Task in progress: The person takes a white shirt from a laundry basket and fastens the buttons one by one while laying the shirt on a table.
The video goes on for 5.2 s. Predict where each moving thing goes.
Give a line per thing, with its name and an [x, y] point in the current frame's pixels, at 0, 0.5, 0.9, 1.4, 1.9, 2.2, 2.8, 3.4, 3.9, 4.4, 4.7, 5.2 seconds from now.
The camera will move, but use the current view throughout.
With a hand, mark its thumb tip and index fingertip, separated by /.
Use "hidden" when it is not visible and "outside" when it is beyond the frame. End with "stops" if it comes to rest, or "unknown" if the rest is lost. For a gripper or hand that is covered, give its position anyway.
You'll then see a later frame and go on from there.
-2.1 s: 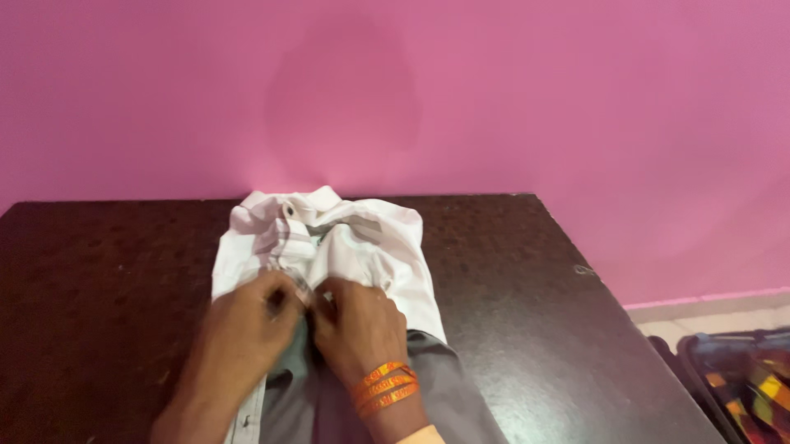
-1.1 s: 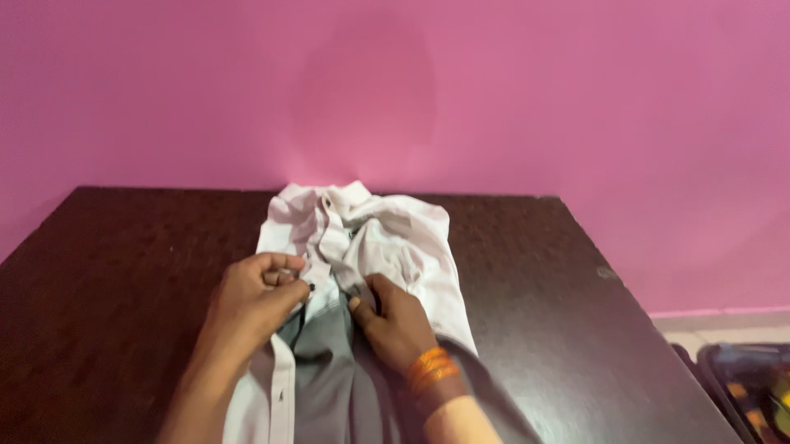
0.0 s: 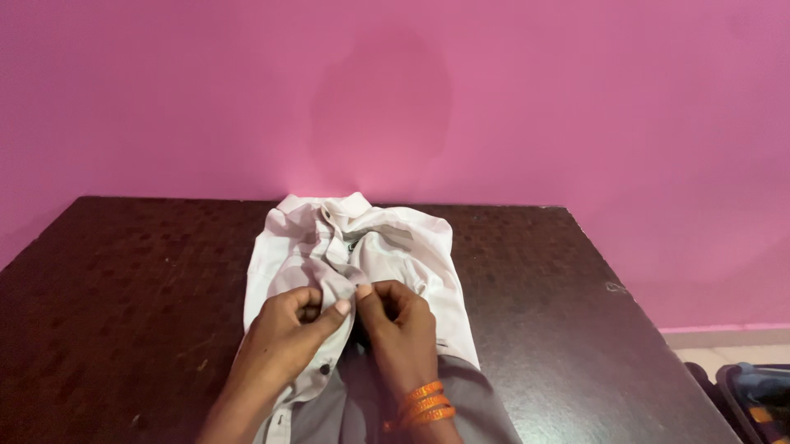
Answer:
white and grey button-up shirt: [354, 321] [365, 329] [365, 318] [364, 319] [364, 323] [360, 322] [362, 321] [364, 318] [370, 315] [366, 316] stops
left hand: [347, 303]/[334, 322] [338, 300]/[325, 292] [344, 306]/[336, 308] [346, 303]/[343, 294] [341, 300]/[335, 293] [338, 297]/[331, 289] [343, 297]/[339, 292] [333, 299]/[331, 302] [335, 294]/[322, 297] [340, 301]/[322, 281] [344, 303]/[308, 264] [350, 305]/[314, 268]
right hand: [358, 294]/[358, 302] [353, 302]/[359, 299] [355, 308]/[359, 297] [354, 305]/[355, 298] [353, 309]/[351, 301] [347, 307]/[350, 301] [348, 307]/[350, 298] [351, 324]/[344, 303] [346, 338]/[337, 317] [357, 296]/[354, 301] [354, 293]/[350, 309] [358, 297]/[354, 310]

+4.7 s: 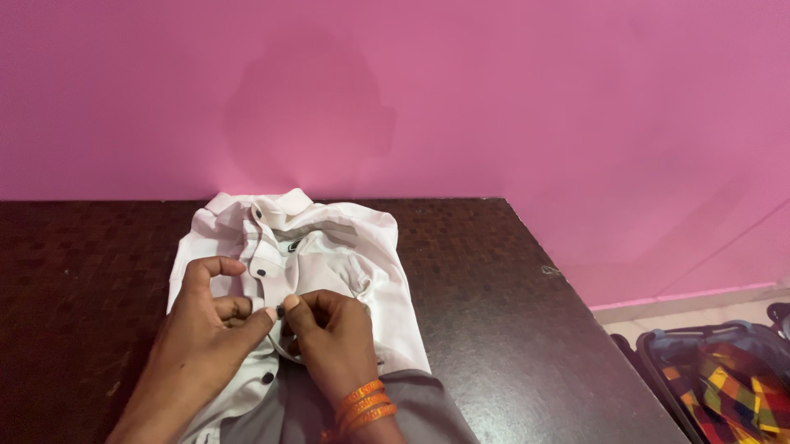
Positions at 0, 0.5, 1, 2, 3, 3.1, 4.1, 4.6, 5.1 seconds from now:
left hand: [273, 312]/[234, 272] [279, 314]/[240, 276] [265, 314]/[253, 289] [265, 288]/[246, 248] [254, 319]/[237, 321] [250, 306]/[230, 306] [258, 304]/[258, 294] [273, 312]/[270, 301] [268, 306]/[265, 302]
right hand: [284, 301]/[282, 318] [290, 305]/[287, 318] [305, 386]/[342, 362] [314, 331]/[330, 290] [305, 299]/[308, 304] [306, 293]/[310, 299] [304, 294]/[300, 302] [284, 313]/[286, 310] [284, 308]/[285, 303]

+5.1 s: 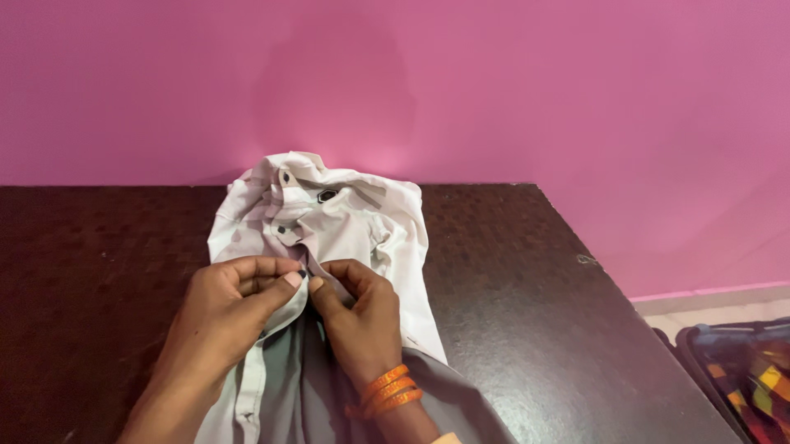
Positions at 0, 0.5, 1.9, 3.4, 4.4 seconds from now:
left hand: [298, 278]/[294, 276] [297, 279]/[292, 277] [294, 281]/[286, 283] [306, 296]/[299, 285] [306, 300]/[291, 290]
right hand: [314, 280]/[314, 277] [307, 284]/[312, 275] [316, 282]/[305, 277] [316, 287]/[311, 300] [314, 294]/[318, 295]

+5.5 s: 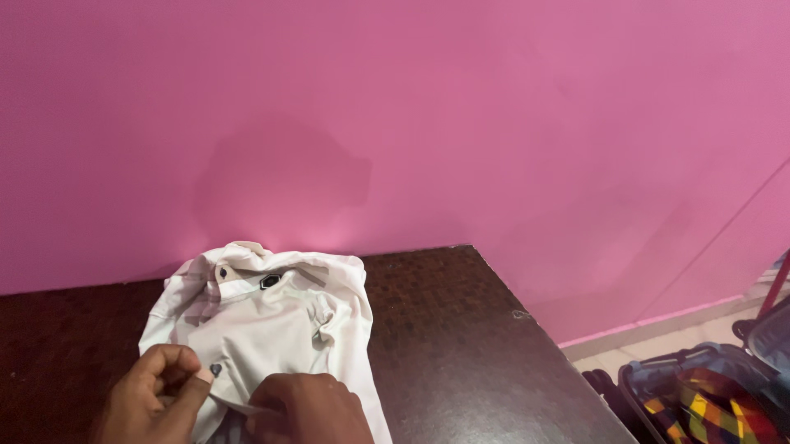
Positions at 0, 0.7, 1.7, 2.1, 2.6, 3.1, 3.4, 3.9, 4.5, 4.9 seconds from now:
white and grey button-up shirt: [255, 360] [253, 369] [256, 368] [250, 375] [247, 371] [245, 386] [247, 390] [238, 389] [236, 392] [231, 396]
left hand: [208, 374]/[195, 365] [232, 373]/[229, 365] [218, 437]/[204, 382] [212, 418]/[194, 432] [215, 403]/[197, 404] [204, 393]/[204, 366] [235, 411]/[207, 421] [206, 397]/[203, 378] [223, 399]/[229, 387] [215, 387]/[215, 373]
right hand: [251, 431]/[257, 409] [256, 415]/[262, 399] [276, 408]/[280, 397] [282, 387]/[289, 381] [242, 414]/[249, 412] [233, 416]/[237, 416] [247, 399]/[245, 402] [259, 386]/[267, 360] [268, 374]/[279, 359] [238, 398]/[235, 380]

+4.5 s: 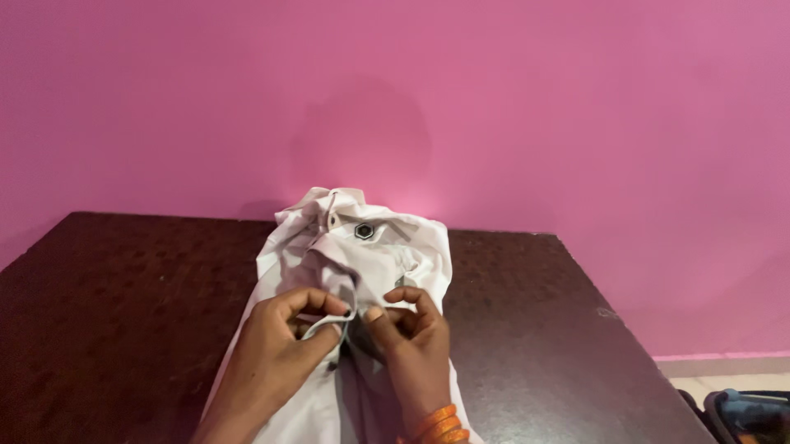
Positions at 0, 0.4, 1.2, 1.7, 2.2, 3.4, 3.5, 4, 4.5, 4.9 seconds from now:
left hand: [339, 324]/[341, 316] [330, 313]/[326, 303] [312, 298]/[308, 291] [316, 314]/[318, 304] [338, 327]/[333, 311] [334, 324]/[326, 315] [334, 326]/[326, 315] [336, 326]/[328, 316] [334, 324]/[326, 317] [332, 331]/[324, 322]
right hand: [372, 313]/[380, 303] [348, 327]/[345, 311] [317, 357]/[330, 366] [368, 316]/[364, 311] [352, 329]/[348, 313] [345, 324]/[343, 311] [345, 325]/[342, 313] [346, 324]/[345, 312] [347, 324]/[341, 312] [354, 332]/[344, 321]

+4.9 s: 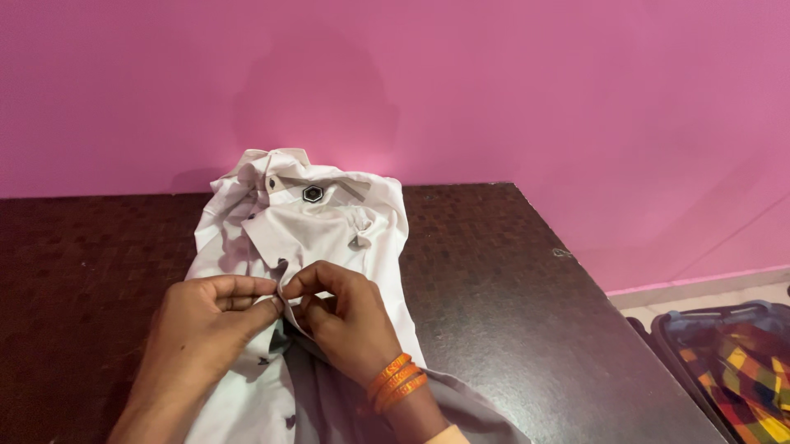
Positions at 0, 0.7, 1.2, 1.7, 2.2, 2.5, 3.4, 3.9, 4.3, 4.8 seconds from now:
left hand: [278, 305]/[271, 297] [280, 294]/[270, 301] [277, 300]/[266, 290] [286, 309]/[276, 298] [266, 294]/[267, 281] [254, 230]/[256, 220] [258, 286]/[256, 277] [271, 283]/[267, 271] [274, 285]/[274, 278] [275, 282]/[272, 276]
right hand: [301, 303]/[288, 293] [285, 305]/[295, 296] [289, 297]/[301, 287] [296, 306]/[308, 286] [297, 304]/[314, 297] [313, 304]/[303, 275] [295, 296]/[302, 286] [295, 286]/[302, 269] [292, 289]/[296, 278] [291, 292]/[295, 282]

